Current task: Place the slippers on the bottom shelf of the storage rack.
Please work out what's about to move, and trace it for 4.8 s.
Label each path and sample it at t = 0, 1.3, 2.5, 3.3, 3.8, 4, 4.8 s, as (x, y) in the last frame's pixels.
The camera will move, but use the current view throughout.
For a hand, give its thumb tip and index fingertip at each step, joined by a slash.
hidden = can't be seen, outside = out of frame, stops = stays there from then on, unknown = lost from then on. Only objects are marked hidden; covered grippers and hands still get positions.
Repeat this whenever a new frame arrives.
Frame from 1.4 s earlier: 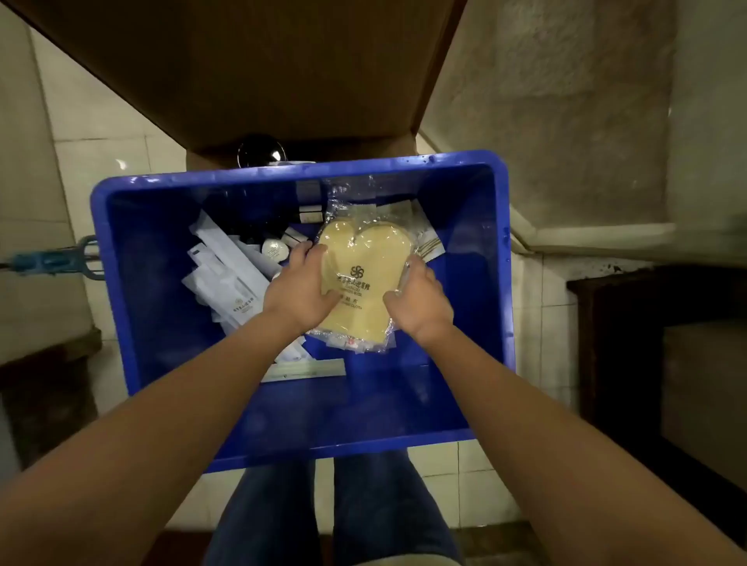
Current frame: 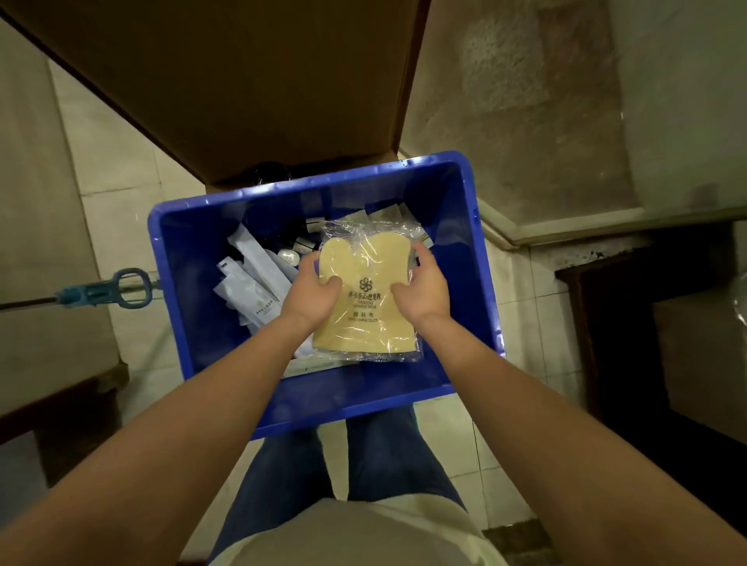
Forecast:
yellow slippers in clear plastic wrap: (366, 292) (500, 489) outside outside outside outside outside
left hand: (336, 277)/(328, 255) (457, 494)/(473, 422) outside outside outside outside outside
right hand: (399, 288)/(415, 239) outside/(658, 556) outside outside outside outside outside

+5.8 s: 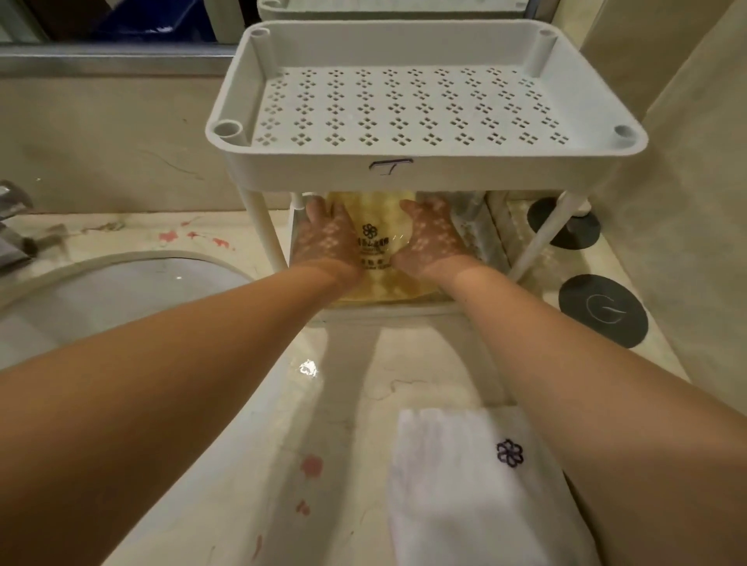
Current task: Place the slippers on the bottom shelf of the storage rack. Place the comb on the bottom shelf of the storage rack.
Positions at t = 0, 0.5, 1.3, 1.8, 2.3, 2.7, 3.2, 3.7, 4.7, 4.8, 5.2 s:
yellow slippers in clear plastic wrap: (372, 243) (356, 248) (353, 254) (350, 251) (352, 259) (352, 259) (352, 259) (352, 259) hidden hidden hidden
left hand: (353, 261)/(339, 209) (362, 290)/(316, 221) (325, 289)/(317, 234) (341, 299)/(348, 250) (239, 436)/(230, 346) outside outside unknown
right hand: (399, 256)/(403, 195) (374, 273)/(377, 226) (369, 282)/(369, 229) (399, 294)/(395, 245) (335, 438)/(330, 351) outside/(127, 487) outside outside unknown

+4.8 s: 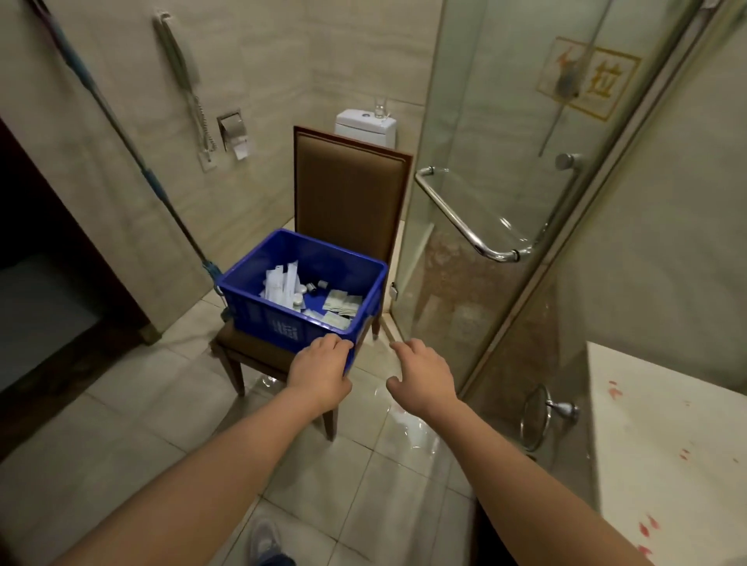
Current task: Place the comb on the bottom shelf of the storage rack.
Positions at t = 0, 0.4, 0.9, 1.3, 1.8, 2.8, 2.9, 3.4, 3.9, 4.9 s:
stack of cream amenity packets with green stripes: (338, 302) (338, 302) (338, 302) (338, 302) (338, 302) (338, 302) (341, 302) (337, 299) (328, 289) (352, 239)
left hand: (351, 375)/(355, 336) (285, 322)/(290, 290) (241, 299)/(245, 271) (265, 279)/(272, 259) (303, 258)/(309, 247) (331, 296)/(334, 289) (332, 297)/(334, 290) (334, 290)/(335, 290) (317, 281)/(326, 270) (337, 236)/(356, 216)
right hand: (391, 375)/(392, 341) (318, 323)/(324, 293) (274, 297)/(285, 271) (298, 277)/(307, 257) (331, 264)/(339, 254) (345, 302)/(356, 300) (346, 302)/(356, 301) (338, 295)/(341, 289) (340, 278)/(345, 273) (347, 241)/(361, 231)

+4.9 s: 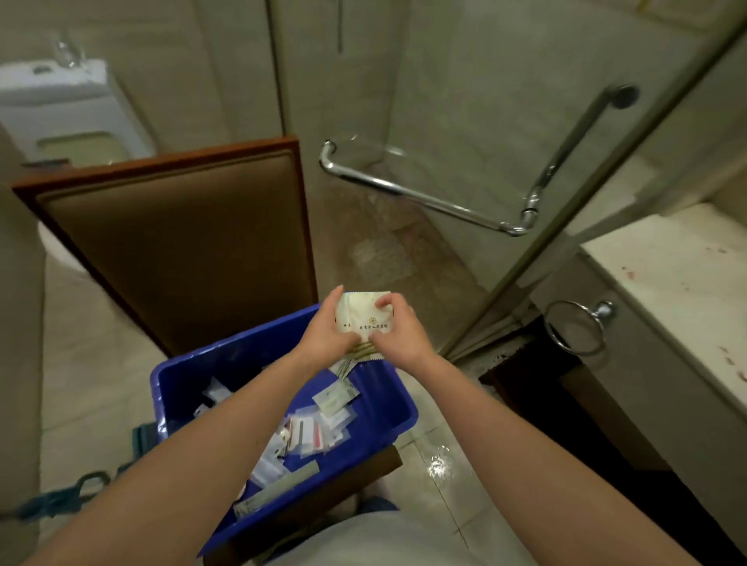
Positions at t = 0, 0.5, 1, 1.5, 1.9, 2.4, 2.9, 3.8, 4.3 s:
stack of cream amenity packets with green stripes: (364, 321) (559, 354) outside outside outside outside outside outside outside
left hand: (359, 339)/(340, 286) (540, 366)/(528, 296) outside outside outside outside outside outside outside
right hand: (377, 334)/(377, 305) (544, 389)/(571, 341) outside outside outside outside outside outside outside

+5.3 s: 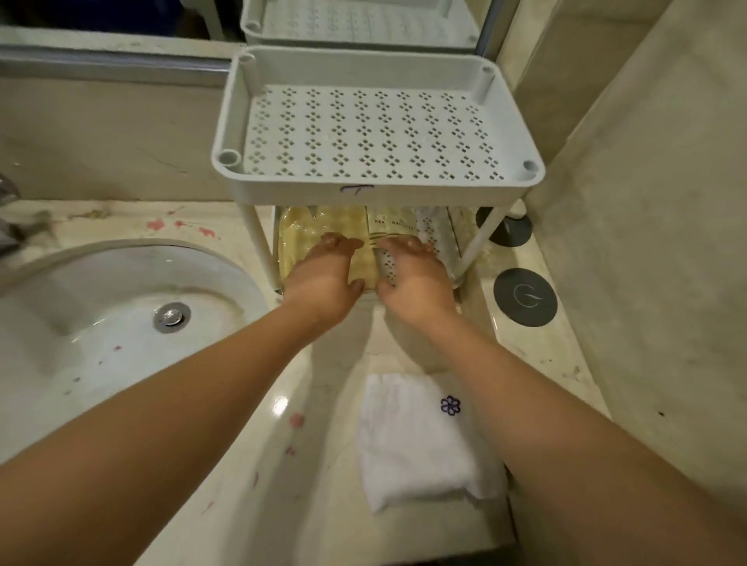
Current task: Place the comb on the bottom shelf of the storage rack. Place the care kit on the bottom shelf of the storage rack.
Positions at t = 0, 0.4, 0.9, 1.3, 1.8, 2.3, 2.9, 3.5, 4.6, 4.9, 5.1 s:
left hand: (362, 277)/(359, 237) (300, 326)/(294, 281) (164, 408)/(139, 355) outside outside unknown
right hand: (380, 280)/(378, 241) (346, 325)/(337, 278) (219, 383)/(195, 333) outside outside unknown

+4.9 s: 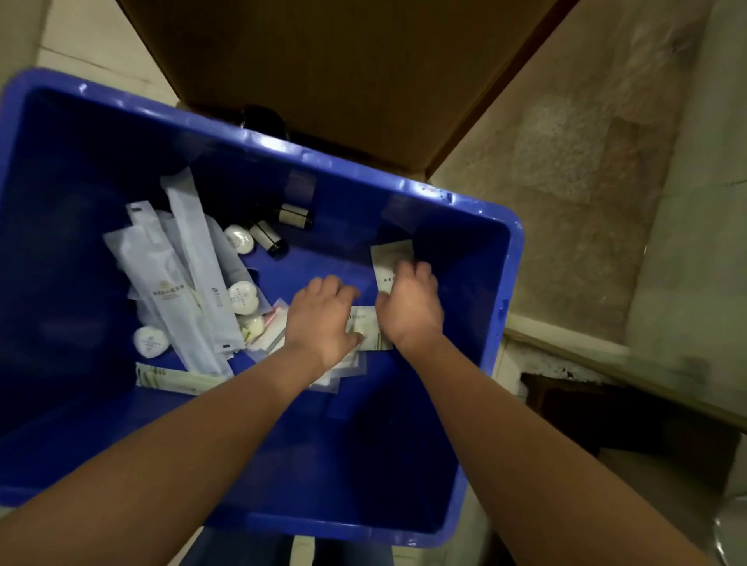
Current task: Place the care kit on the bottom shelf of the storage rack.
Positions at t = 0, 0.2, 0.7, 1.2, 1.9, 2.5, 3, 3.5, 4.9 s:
bunch of cream care kit sachets: (390, 273) (389, 270) (375, 288) (374, 320) (492, 440) outside outside outside outside
left hand: (365, 329)/(356, 286) (363, 327)/(358, 292) (346, 331)/(351, 314) (303, 357)/(348, 370) outside/(473, 519) unknown
right hand: (389, 291)/(398, 274) (393, 285)/(400, 264) (395, 291)/(382, 271) (409, 328)/(383, 282) outside/(695, 531) unknown

